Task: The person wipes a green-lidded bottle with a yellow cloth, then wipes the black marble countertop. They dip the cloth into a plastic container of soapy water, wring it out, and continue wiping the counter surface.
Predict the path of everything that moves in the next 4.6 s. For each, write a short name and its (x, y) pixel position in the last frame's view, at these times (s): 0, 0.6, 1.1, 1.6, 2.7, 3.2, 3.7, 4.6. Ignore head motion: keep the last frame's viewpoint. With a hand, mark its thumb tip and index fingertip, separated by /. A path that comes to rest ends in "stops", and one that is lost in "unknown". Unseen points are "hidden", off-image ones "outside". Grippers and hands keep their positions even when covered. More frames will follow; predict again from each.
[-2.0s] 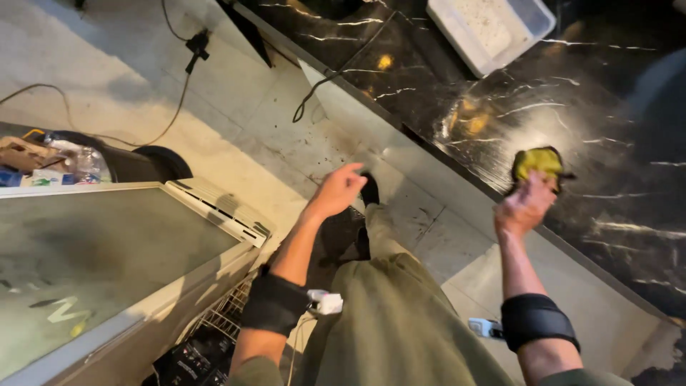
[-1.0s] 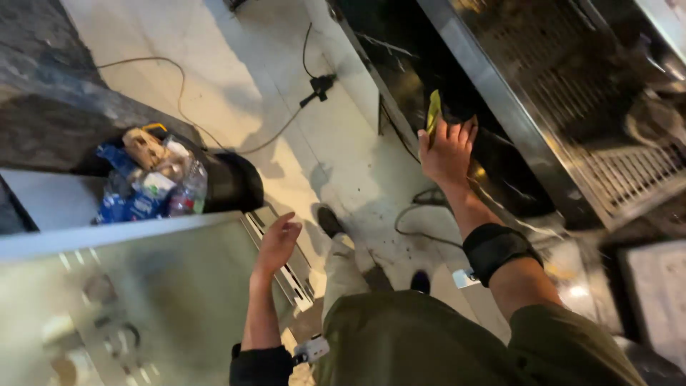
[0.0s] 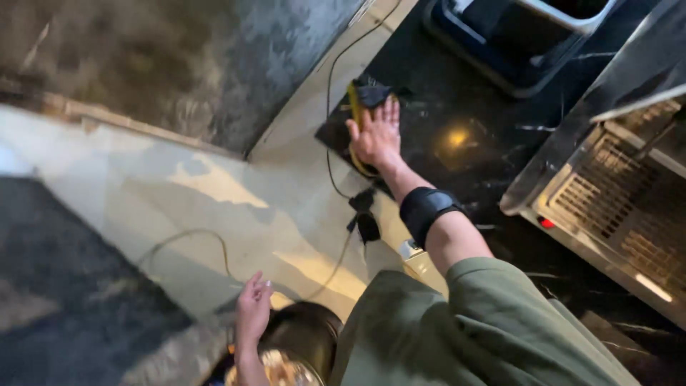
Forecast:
yellow and grey cloth: (368, 109) (463, 120) (471, 140) (409, 76) (537, 95) (520, 218) (524, 236) outside
left hand: (269, 282)/(261, 271) (292, 116)/(294, 104) (283, 104)/(288, 96) (354, 69)/(358, 65) (368, 24)/(375, 26) (404, 32)/(414, 32) (449, 166)/(457, 163) outside
right hand: (350, 123)/(366, 99) (439, 118)/(466, 117) (452, 125)/(485, 129) (389, 89)/(408, 79) (498, 73)/(533, 89) (490, 181)/(510, 198) (491, 216)/(527, 218) outside

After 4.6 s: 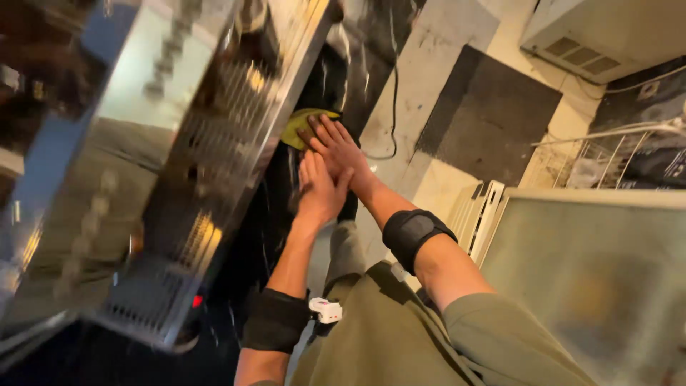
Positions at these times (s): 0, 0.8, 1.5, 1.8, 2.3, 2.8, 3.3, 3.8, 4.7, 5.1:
yellow and grey cloth: (309, 129) outside outside outside outside outside outside outside outside outside
clear plastic container of soapy water: hidden outside outside outside outside outside outside (519, 6) outside outside
left hand: (349, 171)/(317, 149) (404, 35)/(382, 26) outside outside outside outside outside outside outside outside
right hand: (313, 156)/(302, 129) outside outside outside outside outside outside outside outside outside

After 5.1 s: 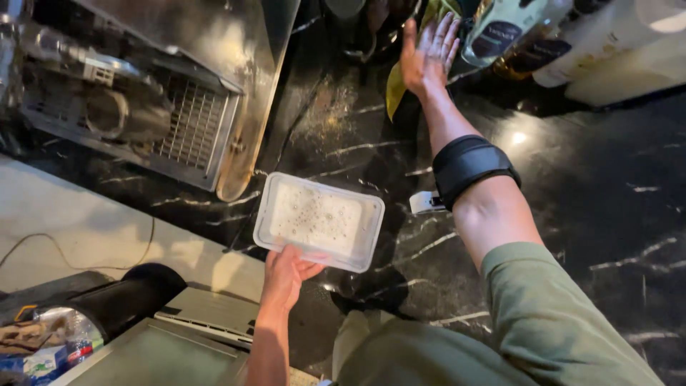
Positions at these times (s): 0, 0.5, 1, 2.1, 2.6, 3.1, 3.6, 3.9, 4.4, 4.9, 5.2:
yellow and grey cloth: (427, 32) (431, 15) (490, 212) (544, 164) outside (571, 296) (434, 303) (605, 335) (524, 223) outside outside
clear plastic container of soapy water: (318, 222) (316, 216) (314, 204) (318, 189) (318, 189) (318, 189) (318, 189) (326, 190) (345, 185) (350, 188) (355, 188)
left hand: (295, 245)/(303, 238) (293, 235)/(308, 229) (292, 232)/(307, 219) (351, 275)/(343, 257) (421, 291)/(407, 265) (297, 323)/(297, 294) (281, 280)/(247, 260) (298, 254)/(293, 249) (355, 250)/(344, 247) (365, 262)/(349, 240) (350, 254)/(325, 226)
right hand: (409, 31)/(436, 17) (420, 16)/outside (462, 229)/(488, 208) (521, 165)/(547, 140) outside (532, 292)/(564, 283) (421, 332)/(429, 307) (561, 330)/(597, 316) (483, 262)/(510, 232) outside outside

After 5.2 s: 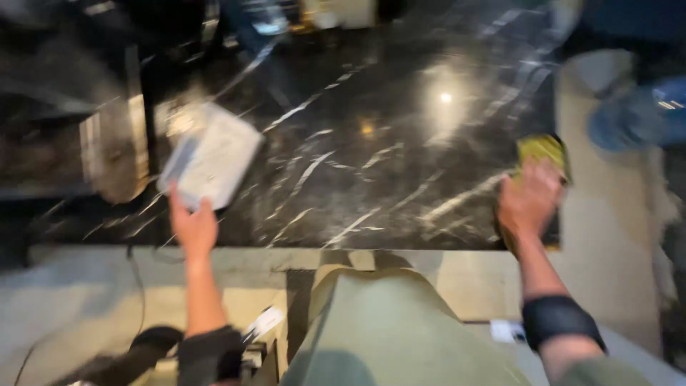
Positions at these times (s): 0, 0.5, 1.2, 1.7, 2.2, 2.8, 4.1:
yellow and grey cloth: (540, 159) (351, 170) (200, 160) (226, 152) (222, 155) (206, 157) (183, 149)
left hand: (207, 201)/(173, 183) (172, 203)/(141, 180) (194, 170)/(189, 156) (221, 166)/(224, 159) (216, 164)/(217, 147) (194, 167)/(195, 156) (180, 160)/(175, 136)
right hand: (505, 178)/(530, 159) (348, 162)/(354, 152) (207, 166)/(199, 158) (224, 157)/(220, 149) (221, 148)/(216, 141) (215, 154)/(208, 148) (188, 165)/(186, 149)

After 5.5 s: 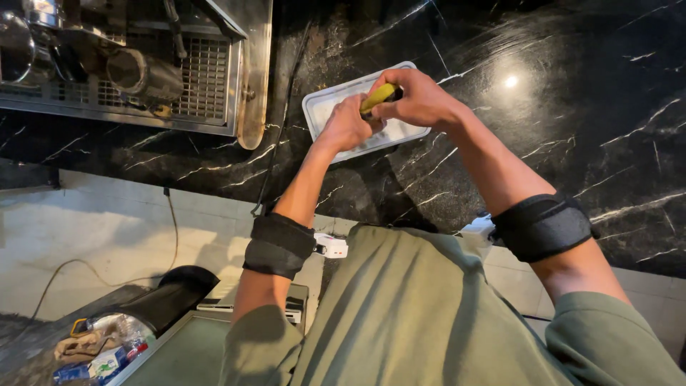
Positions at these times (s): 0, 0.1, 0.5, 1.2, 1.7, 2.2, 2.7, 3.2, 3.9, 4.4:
yellow and grey cloth: (378, 100) (380, 100) (379, 99) (373, 105) (375, 117) (372, 115) (375, 121) (373, 114) stops
left hand: (383, 124)/(374, 110) (377, 123)/(364, 112) (373, 101)/(373, 95) (384, 121)/(379, 111) (371, 133)/(361, 128) (364, 123)/(363, 110) (377, 134)/(366, 132) (363, 117)/(360, 118) (375, 131)/(360, 127) (363, 125)/(359, 130)
right hand: (375, 114)/(374, 102) (380, 112)/(381, 97) (389, 104)/(399, 93) (394, 124)/(385, 90) (385, 126)/(380, 103) (374, 134)/(381, 121) (381, 119)/(376, 103) (381, 125)/(383, 124) (374, 115)/(371, 100) (383, 118)/(379, 110)

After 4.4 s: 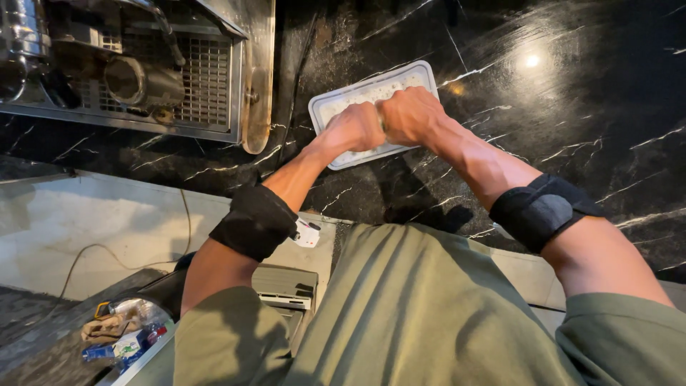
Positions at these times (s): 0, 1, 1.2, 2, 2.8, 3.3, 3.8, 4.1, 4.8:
yellow and grey cloth: (382, 121) (392, 107) (389, 110) (366, 111) (517, 158) outside outside outside outside
left hand: (373, 132)/(369, 136) (380, 95)/(374, 93) (377, 89)/(373, 88) (371, 123)/(354, 89) (465, 160)/(479, 121) outside outside outside outside
right hand: (395, 125)/(391, 116) (388, 138)/(391, 140) (385, 138)/(395, 140) (378, 158)/(380, 106) (570, 163)/(564, 160) outside outside outside outside

